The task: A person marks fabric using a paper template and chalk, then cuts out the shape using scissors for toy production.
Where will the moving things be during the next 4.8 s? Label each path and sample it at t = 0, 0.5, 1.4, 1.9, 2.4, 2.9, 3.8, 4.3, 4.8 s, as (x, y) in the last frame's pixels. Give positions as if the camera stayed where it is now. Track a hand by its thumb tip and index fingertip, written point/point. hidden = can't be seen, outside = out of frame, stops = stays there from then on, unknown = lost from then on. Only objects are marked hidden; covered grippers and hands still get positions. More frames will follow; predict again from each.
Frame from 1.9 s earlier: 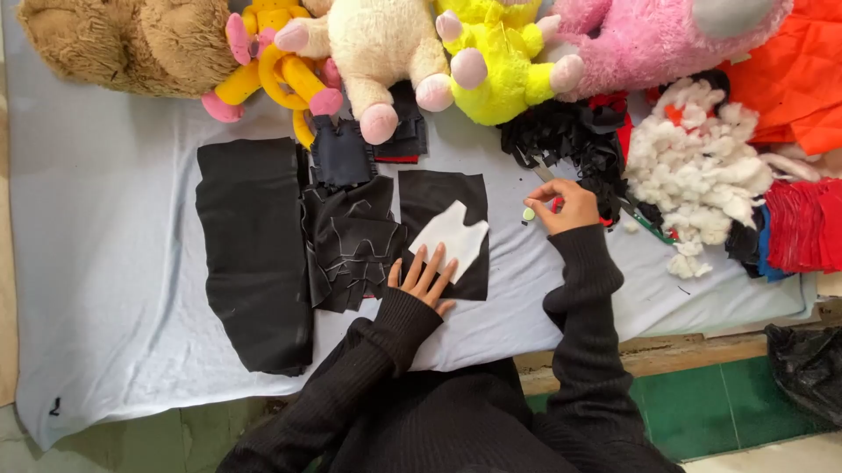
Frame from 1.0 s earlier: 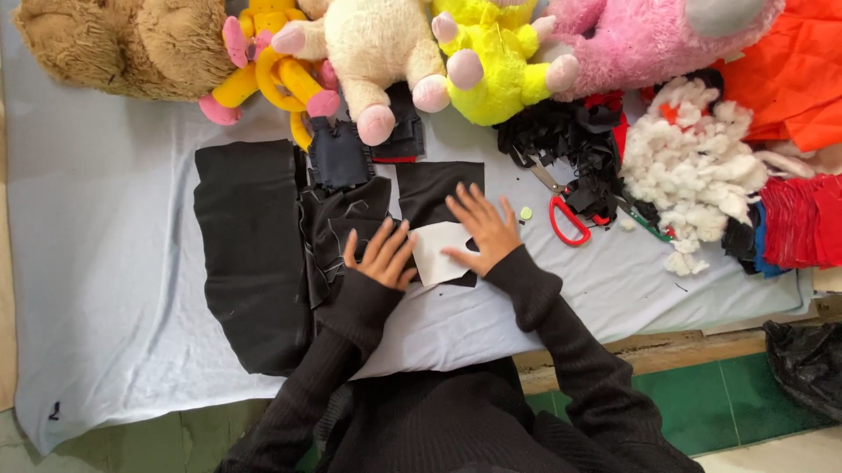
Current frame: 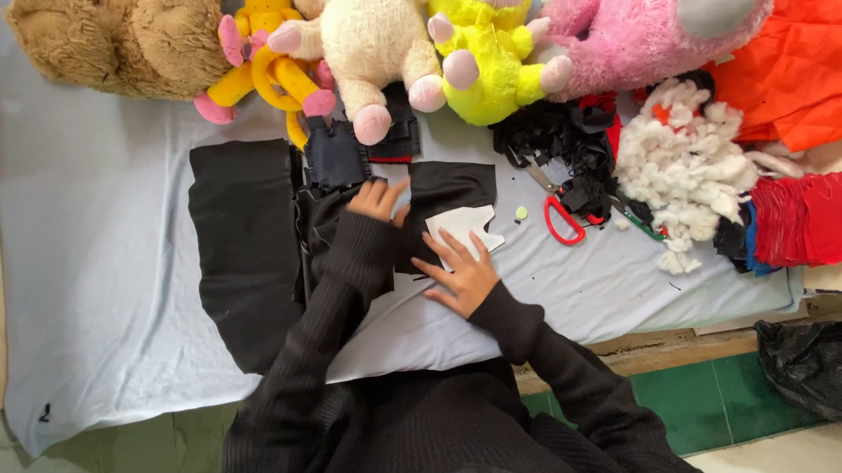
white paper template: (463, 234) (469, 243) (506, 226) (506, 226) (510, 229) (519, 198) (436, 231) (443, 237) (443, 240)
small black fabric rectangle: (450, 219) (450, 228) (460, 186) (432, 218) (439, 225) (439, 210) stops
small yellow chalk: (521, 213) (521, 213) (521, 213) (521, 213) hidden hidden hidden (551, 230) (556, 234)
left hand: (411, 204)/(411, 179) (424, 181)/(416, 174) (419, 189)/(429, 200) (400, 271)/(400, 274) (434, 239)/(445, 236) (454, 236)/(446, 189) (424, 250)/(431, 227) (435, 263)/(443, 241) (430, 257)/(441, 245)
right hand: (420, 297)/(411, 260) (451, 286)/(447, 244) (482, 174)/(484, 181) (461, 270)/(462, 266) (489, 261)/(495, 204) (518, 183)/(516, 175) (503, 209)/(505, 209) (544, 236)/(549, 224) (555, 242)/(563, 230)

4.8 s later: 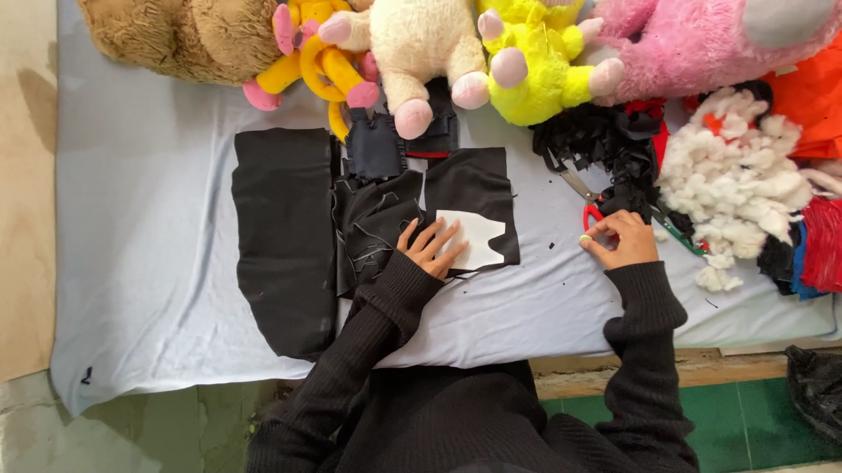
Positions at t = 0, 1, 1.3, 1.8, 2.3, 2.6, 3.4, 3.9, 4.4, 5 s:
small yellow chalk: (584, 239) (522, 238) (537, 242) (515, 264) (518, 261) (515, 252) (502, 255) (500, 260) (518, 245) (478, 201)
left hand: (454, 255)/(465, 244) (451, 253)/(463, 230) (457, 257)/(462, 233) (463, 272)/(462, 250) (459, 269)/(467, 259) (461, 271)/(467, 261) (452, 253)/(464, 234) (456, 257)/(467, 234) (467, 261)/(481, 246) (469, 256)/(483, 236)
right hand: (582, 247)/(591, 235) (515, 235)/(518, 242) (531, 239)/(533, 247) (510, 264)/(511, 272) (508, 260)/(515, 265) (507, 250)/(512, 256) (494, 254)/(502, 258) (491, 258)/(496, 258) (508, 244)/(515, 250) (470, 203)/(477, 202)

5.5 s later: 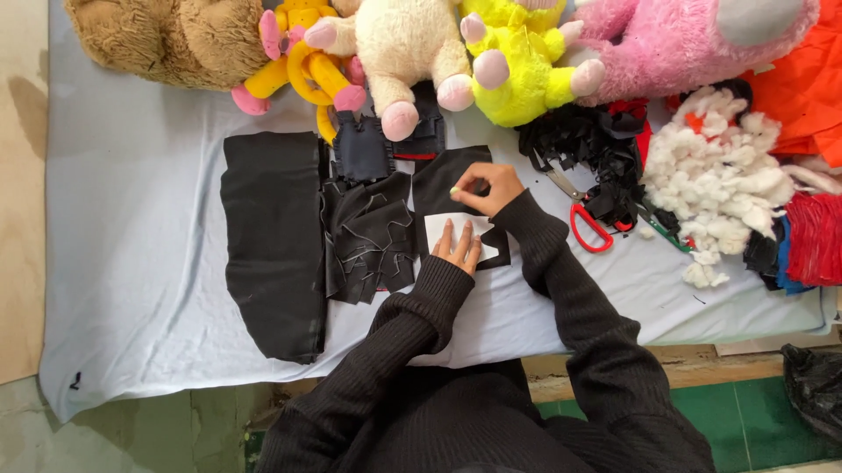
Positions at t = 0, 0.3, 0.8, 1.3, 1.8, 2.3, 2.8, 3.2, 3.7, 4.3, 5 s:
small yellow chalk: (455, 192) (437, 206) (429, 213) (435, 216) (429, 217) (441, 213) (459, 211) (442, 212) (442, 213) (465, 212) (461, 212)
right hand: (456, 199)/(461, 193) (443, 209)/(443, 208) (433, 214)/(437, 214) (440, 217)/(442, 215) (435, 218)/(438, 217) (447, 214)/(450, 212) (464, 213)/(468, 212) (447, 212)/(450, 212) (446, 214)/(451, 212) (471, 213)/(475, 215) (466, 215)/(469, 214)

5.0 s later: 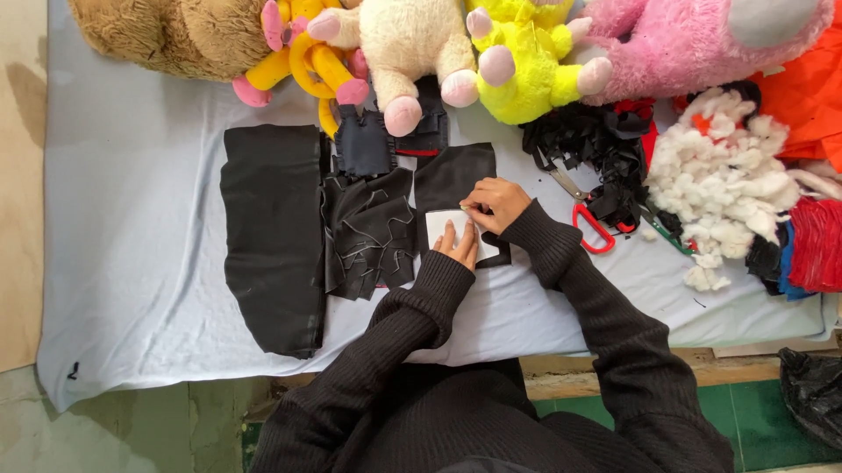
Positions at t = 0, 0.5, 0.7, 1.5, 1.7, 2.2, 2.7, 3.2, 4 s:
small yellow chalk: (463, 206) (477, 207) (472, 207) (482, 211) (478, 209) (481, 212) (490, 208) (489, 210) (496, 210)
left hand: (466, 249)/(475, 230) (466, 246)/(475, 226) (468, 245)/(477, 224) (469, 242)/(480, 221) (470, 242)/(480, 223) (473, 240)/(482, 224) (473, 239)/(486, 218) stops
right hand: (468, 209)/(471, 208) (482, 210)/(484, 209) (477, 209)/(476, 207) (490, 212)/(491, 210) (486, 210)/(487, 210) (488, 215)/(488, 212) (495, 208)/(496, 208) (494, 212)/(494, 210) (499, 213)/(500, 209)

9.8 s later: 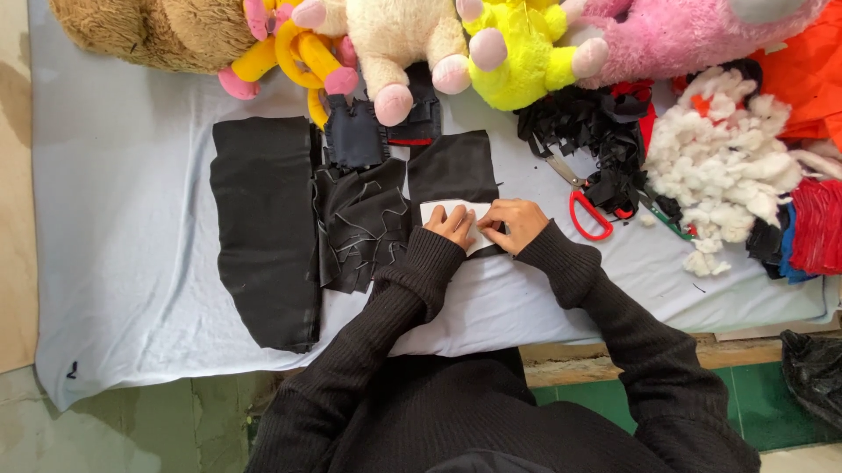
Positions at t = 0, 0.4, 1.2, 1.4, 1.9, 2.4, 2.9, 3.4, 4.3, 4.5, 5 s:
small yellow chalk: (479, 226) (483, 229) (482, 226) (490, 231) (483, 229) (497, 235) (496, 235) (495, 233) (472, 251) (476, 248) (481, 246)
right hand: (486, 229)/(486, 229) (492, 230)/(493, 230) (491, 230)/(491, 228) (497, 231)/(497, 231) (490, 231)/(489, 229) (501, 237)/(504, 234) (501, 238)/(504, 237) (502, 237)/(504, 235) (473, 251)/(481, 253) (478, 247)/(487, 249) (486, 246)/(493, 247)

